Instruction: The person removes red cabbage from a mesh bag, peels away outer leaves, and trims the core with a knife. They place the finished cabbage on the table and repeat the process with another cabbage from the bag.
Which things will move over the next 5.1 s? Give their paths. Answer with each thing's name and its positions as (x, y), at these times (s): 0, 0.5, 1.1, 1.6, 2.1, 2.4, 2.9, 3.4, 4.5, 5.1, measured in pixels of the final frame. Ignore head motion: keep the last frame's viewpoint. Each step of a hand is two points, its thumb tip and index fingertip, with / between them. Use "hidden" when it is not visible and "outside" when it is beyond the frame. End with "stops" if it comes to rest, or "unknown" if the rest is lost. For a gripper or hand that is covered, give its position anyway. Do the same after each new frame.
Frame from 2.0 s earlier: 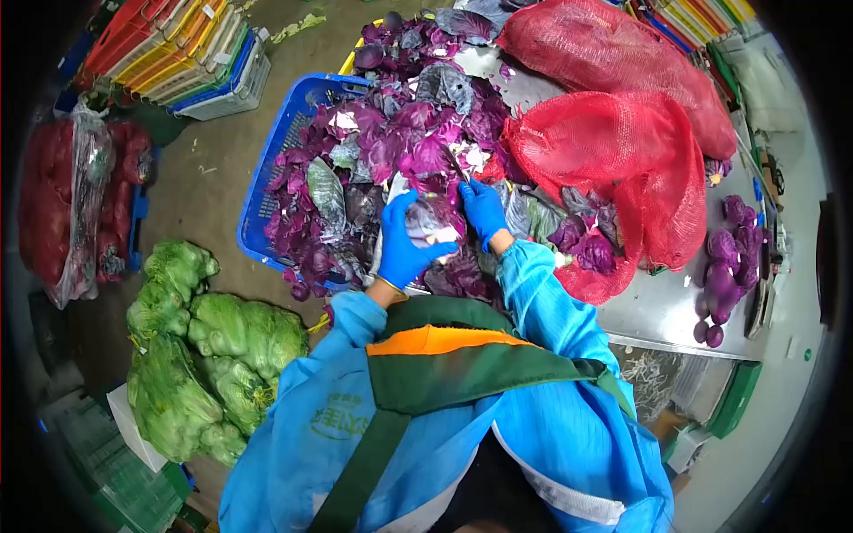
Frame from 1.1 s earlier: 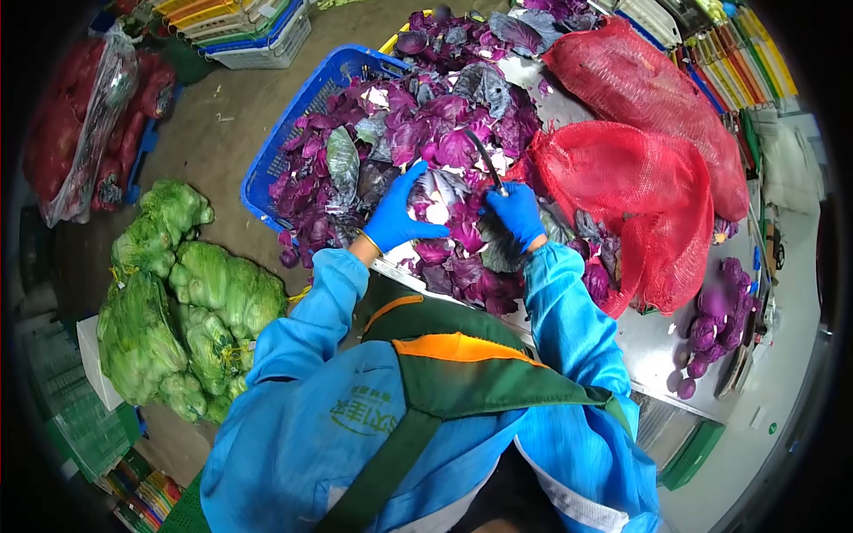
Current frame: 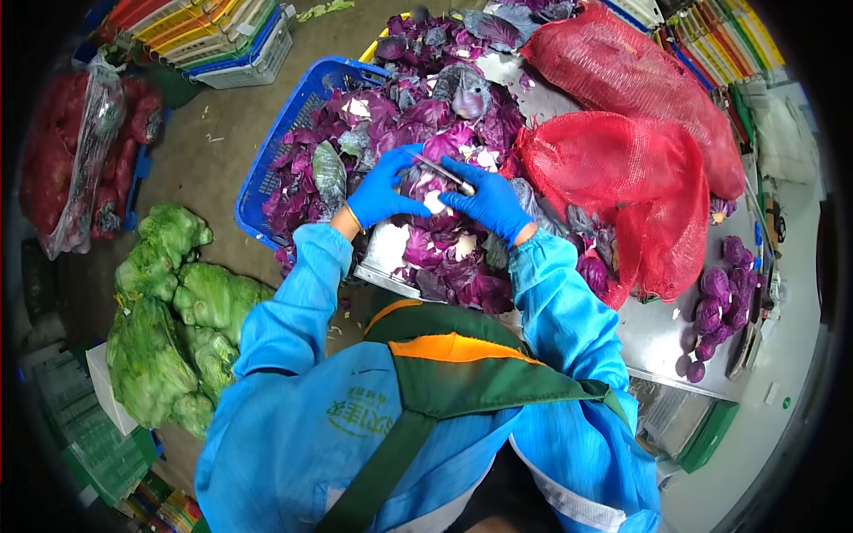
peeled red cabbage: (426, 191) (444, 198) (448, 202) (448, 199) (455, 198) (460, 209) (433, 204) (438, 204) (401, 201) (402, 194)
curved knife: (444, 173) (490, 157) (492, 158) (507, 179) (475, 160) (513, 159) (491, 193) (470, 177) (438, 167) (468, 165)
left hand: (427, 211)/(420, 148) (452, 226)/(430, 158) (443, 233)/(443, 162) (463, 230)/(430, 166) (469, 229)/(445, 163) (460, 246)/(452, 175) (430, 241)/(426, 180) (432, 238)/(427, 177) (391, 198)/(380, 163) (412, 213)/(390, 160)
right hand: (444, 196)/(452, 157) (486, 184)/(495, 168) (489, 175)/(498, 166) (494, 205)/(515, 175) (479, 187)/(483, 167) (503, 181)/(505, 180) (468, 209)/(484, 185) (461, 213)/(470, 192) (418, 203)/(431, 190) (438, 206)/(440, 199)

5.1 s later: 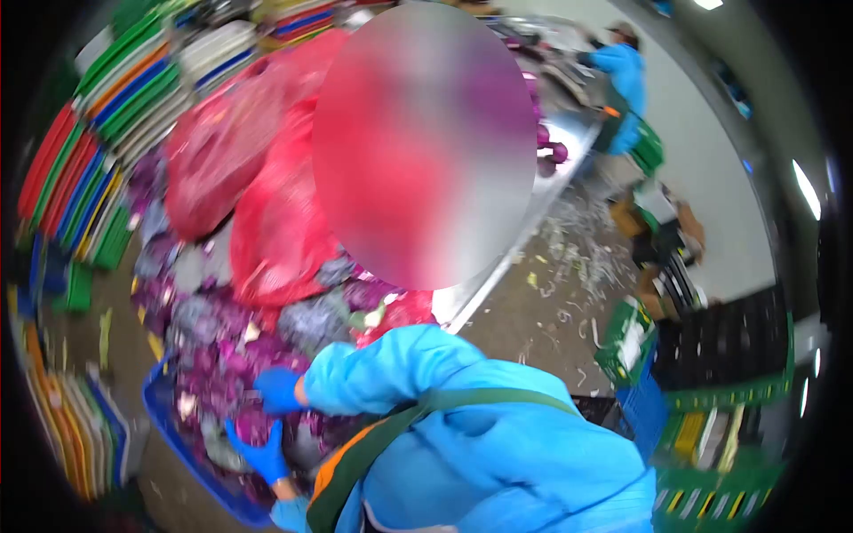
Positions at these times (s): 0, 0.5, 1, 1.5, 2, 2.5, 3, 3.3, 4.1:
peeled red cabbage: (256, 424) (243, 441) (231, 436) (245, 422) (246, 438) (263, 429) (243, 435) (250, 431) (250, 441)
curved knife: (247, 364) (252, 343) (217, 388) (227, 398) (268, 284) (244, 379) (242, 403) (241, 420) (247, 368)
left hand: (273, 424)/(226, 419) (245, 465)/(227, 445) (222, 460)/(223, 433) (227, 436)/(232, 419) (231, 465)/(233, 429) (239, 447)/(248, 421) (235, 466)/(228, 423) (236, 455)/(238, 415) (262, 463)/(219, 427)
right hand: (270, 406)/(267, 399) (256, 359)/(260, 359) (240, 427)/(232, 397) (253, 420)/(237, 394) (286, 319)/(288, 310) (266, 406)/(244, 382) (269, 442)/(215, 394) (262, 423)/(243, 405) (277, 413)/(243, 370)

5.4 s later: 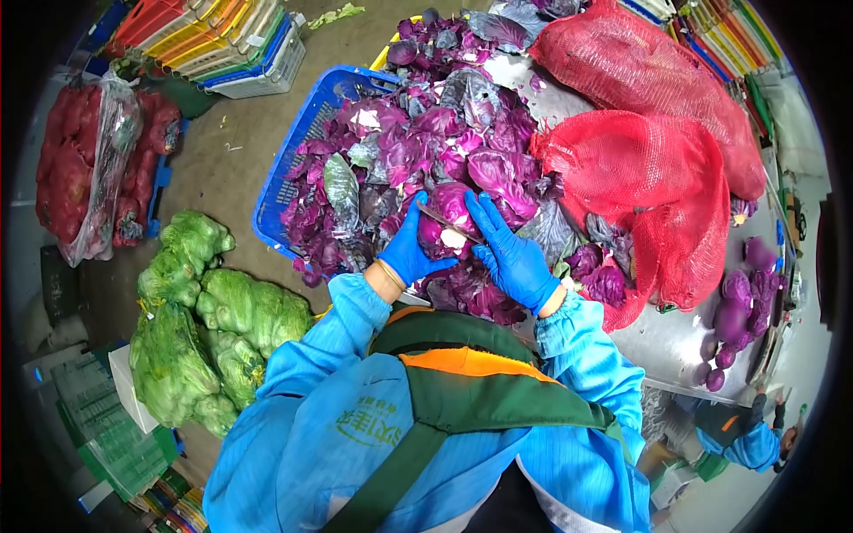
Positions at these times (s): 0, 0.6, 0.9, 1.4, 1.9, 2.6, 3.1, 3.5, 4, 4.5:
peeled red cabbage: (448, 221) (435, 209) (443, 205) (449, 205) (436, 208) (383, 208) (396, 197) (405, 196) (412, 192) (511, 214)
curved knife: (448, 224) (484, 184) (449, 206) (472, 182) (473, 194) (506, 192) (454, 196) (489, 161) (468, 245) (559, 218)
left hand: (416, 196)/(452, 205) (449, 238)/(401, 183) (463, 236)/(422, 175) (463, 240)/(423, 177) (447, 242)/(404, 183) (384, 226)/(367, 188) (401, 208)/(373, 174) (383, 204)/(391, 182) (407, 231)/(381, 151) (442, 219)/(473, 192)
right hand: (476, 252)/(475, 197) (489, 210)/(485, 204) (467, 229)/(479, 177) (472, 201)/(479, 184) (455, 231)/(471, 201) (489, 215)/(506, 187) (430, 224)/(448, 173) (467, 205)/(472, 188) (474, 205)/(449, 217) (541, 250)/(545, 224)

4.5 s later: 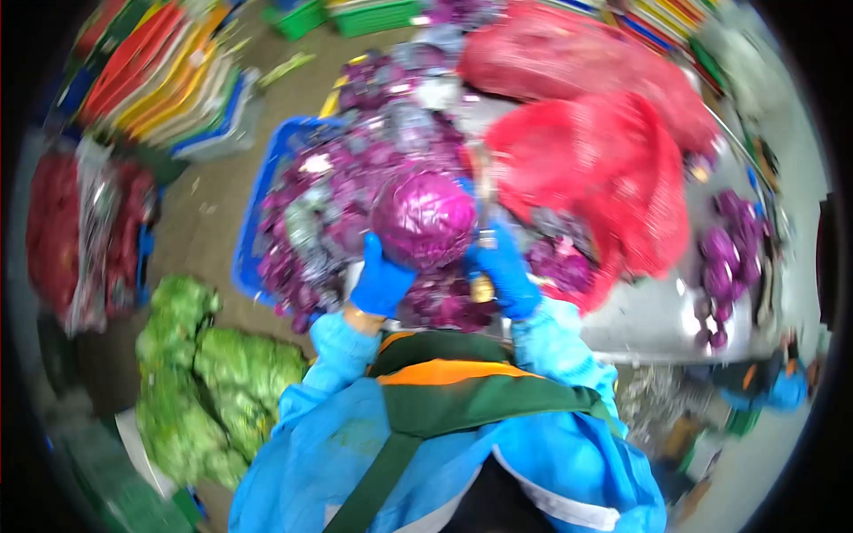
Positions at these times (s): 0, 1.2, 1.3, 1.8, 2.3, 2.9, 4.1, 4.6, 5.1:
peeled red cabbage: (424, 217) (712, 311) stops
curved knife: (481, 213) (655, 222) (630, 203) (468, 188) (322, 191) hidden hidden hidden hidden
slack red mesh bag: (600, 173) (550, 199) (540, 199) (392, 194) (313, 208) (311, 211) (138, 184) (119, 172) (127, 194)
pile of loose cabbage leaves: (380, 153) (395, 249) (382, 248) (294, 227) (271, 251) (313, 205) stops
left hand: (376, 237)/(406, 210) (580, 258)/(575, 218) (586, 279)/(587, 235) (381, 267)/(365, 233) (312, 265)/(297, 245) (318, 254)/(314, 251) (92, 233)/(92, 204) unknown
right hand: (469, 246)/(471, 222) (644, 230)/(657, 210) (610, 216)/(625, 189) (410, 208)/(420, 175) (316, 214)/(325, 181) (325, 201)/(325, 187) unknown

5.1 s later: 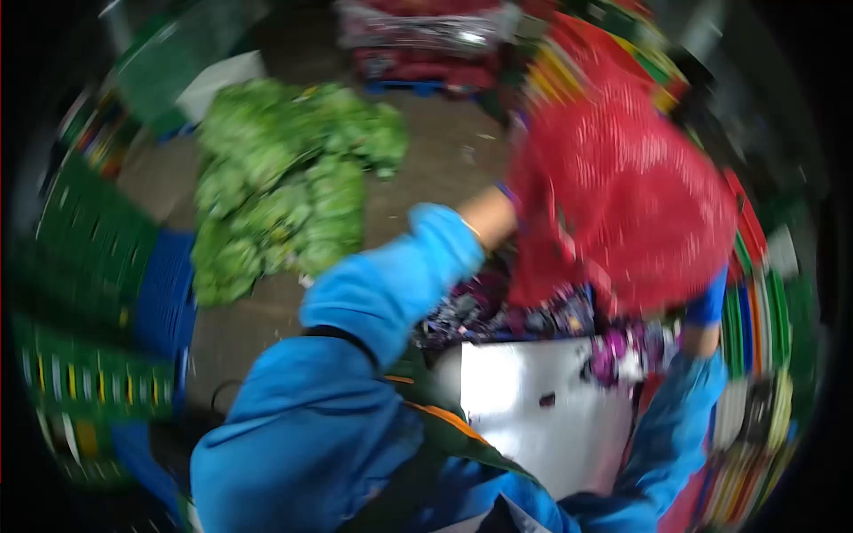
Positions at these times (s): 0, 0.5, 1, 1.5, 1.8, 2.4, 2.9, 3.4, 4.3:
curved knife: hidden hidden (516, 391) (603, 530) outside outside outside outside (540, 423)
slack red mesh bag: (620, 187) (450, 203) (350, 144) hidden hidden hidden (375, 210) stops
full red mesh bag of cabbages: (662, 463) (662, 463) (662, 463) (662, 463) (656, 482) (638, 503) (630, 492) (630, 471) (630, 471)
red cabbage with dark outer leaves: outside outside outside outside outside outside outside (533, 530) (528, 369)
left hand: (528, 133)/(541, 124) (346, 128)/(343, 119) (394, 195)/(394, 183) (674, 435)/(701, 419) (661, 471)/(671, 457) (599, 525)/(605, 518) (579, 527)/(599, 512) outside/(561, 520) (538, 393)/(552, 345)
right hand: (712, 252)/(703, 237) (578, 277)/(564, 275) (499, 409)/(513, 394) (589, 528)/(593, 524) outside outside outside outside (528, 426)/(552, 416)

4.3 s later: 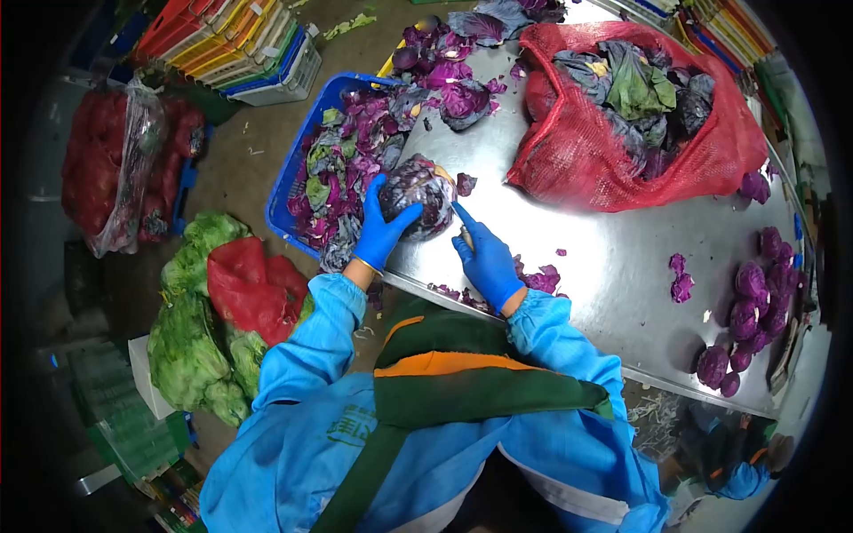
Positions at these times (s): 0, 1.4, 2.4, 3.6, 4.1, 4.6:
curved knife: (461, 227) (442, 157) (414, 204) (445, 163) (448, 171) (456, 163)
left hand: (424, 213)/(379, 173) (406, 219)/(365, 180) (402, 220)/(375, 198) (414, 202)/(388, 174) (404, 208)/(383, 172) (405, 212)/(381, 172)
right hand: (458, 242)/(461, 207) (445, 183)/(446, 176) (426, 220)/(423, 184) (447, 182)/(454, 172) (449, 189)/(451, 156) (463, 181)/(465, 170)

